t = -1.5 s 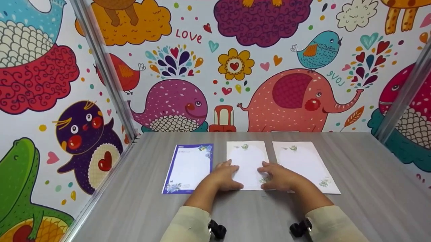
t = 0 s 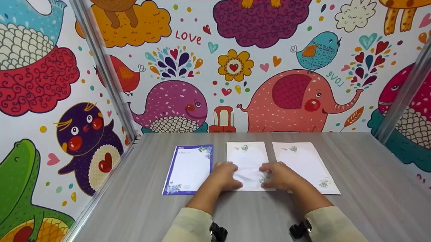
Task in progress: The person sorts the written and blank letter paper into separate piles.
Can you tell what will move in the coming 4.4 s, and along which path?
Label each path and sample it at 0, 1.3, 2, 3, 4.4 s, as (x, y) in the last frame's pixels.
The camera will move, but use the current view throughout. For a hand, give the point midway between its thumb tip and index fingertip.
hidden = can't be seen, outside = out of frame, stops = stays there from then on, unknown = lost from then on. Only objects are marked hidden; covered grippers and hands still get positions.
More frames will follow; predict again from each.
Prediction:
blank white floral letter paper: (249, 165) (264, 159) (302, 163) (305, 167) (305, 167)
left hand: (240, 180) (242, 162) (277, 166) (276, 167) (228, 162)
right hand: (260, 181) (286, 160) (324, 166) (320, 160) (263, 162)

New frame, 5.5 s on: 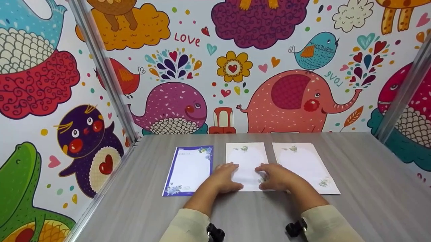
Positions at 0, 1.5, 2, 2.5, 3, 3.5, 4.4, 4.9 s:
blank white floral letter paper: (248, 166) (248, 166) (249, 161) (262, 158) (296, 163) (303, 168) stops
left hand: (241, 178) (232, 168) (228, 166) (238, 163) (273, 168) (284, 176) (268, 163) (237, 158)
right hand: (257, 183) (265, 169) (269, 163) (283, 159) (317, 162) (329, 165) (309, 158) (279, 154)

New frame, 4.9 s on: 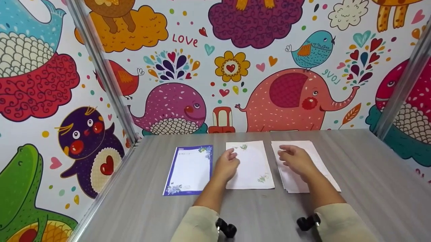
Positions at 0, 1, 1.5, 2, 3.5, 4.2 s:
written white floral letter paper: (248, 164) (248, 164) (248, 164) (248, 164) (245, 157) (200, 164)
left hand: (236, 157) (235, 166) (241, 178) (238, 175) (224, 162) (179, 167)
right hand: (278, 152) (263, 168) (260, 181) (261, 179) (266, 164) (220, 169)

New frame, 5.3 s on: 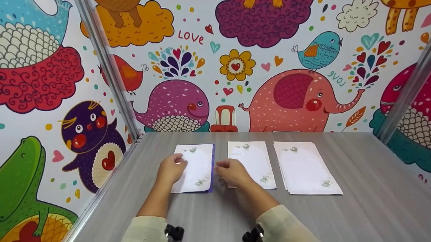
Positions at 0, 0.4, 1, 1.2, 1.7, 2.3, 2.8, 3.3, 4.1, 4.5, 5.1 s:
written white floral letter paper: (251, 164) (251, 164) (251, 164) (251, 164) (251, 164) (251, 164) (250, 165) (250, 164) (245, 156) (230, 155) (199, 162)
left hand: (183, 161) (211, 159) (230, 159) (229, 163) (241, 175) (240, 179) (239, 178) (239, 175) (223, 162) (207, 160) (176, 167)
right hand: (215, 170) (244, 163) (265, 161) (265, 163) (259, 177) (260, 182) (260, 180) (264, 174) (266, 161) (252, 161) (221, 168)

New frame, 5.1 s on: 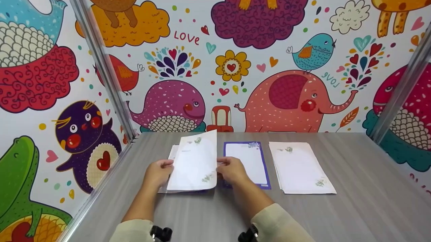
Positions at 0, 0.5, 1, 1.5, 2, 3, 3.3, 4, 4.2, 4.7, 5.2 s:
written white floral letter paper: (195, 162) (184, 169) stops
blank purple-bordered letter paper: (246, 165) (246, 165) (246, 165) (246, 165) (246, 165) (246, 165) (245, 164) (244, 164) (245, 164) (248, 162) (269, 157)
left hand: (172, 167) (161, 173) (172, 162) (207, 158) (223, 154) (233, 177) (233, 177) (232, 178) (232, 175) (228, 167) (248, 163)
right hand: (217, 168) (205, 175) (213, 171) (244, 161) (263, 159) (256, 179) (256, 179) (258, 175) (259, 170) (268, 164) (292, 161)

